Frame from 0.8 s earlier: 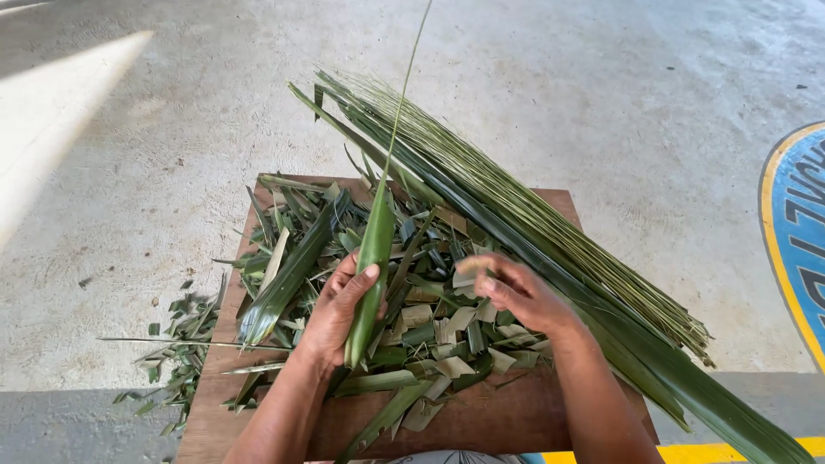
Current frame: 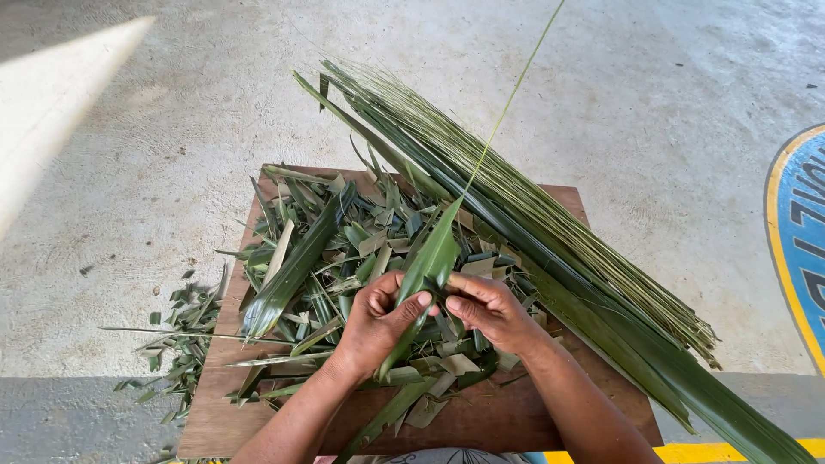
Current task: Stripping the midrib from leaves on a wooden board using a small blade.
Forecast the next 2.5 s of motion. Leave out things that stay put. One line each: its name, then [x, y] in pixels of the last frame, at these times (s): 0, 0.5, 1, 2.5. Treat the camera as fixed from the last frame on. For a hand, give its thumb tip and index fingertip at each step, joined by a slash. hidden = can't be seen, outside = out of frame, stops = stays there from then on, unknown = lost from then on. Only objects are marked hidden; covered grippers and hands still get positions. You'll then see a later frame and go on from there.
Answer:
green palm leaf with long bare midrib: [436, 251] [444, 270] [449, 245] [460, 268]
small dark blade: [438, 287] [463, 268] [490, 248] [494, 274]
left hand: [426, 296]/[427, 290] [429, 307]/[433, 307] [436, 311]/[428, 303] [427, 299]/[430, 271]
right hand: [454, 303]/[437, 278] [464, 289]/[461, 250] [493, 270]/[495, 222] [466, 280]/[463, 283]

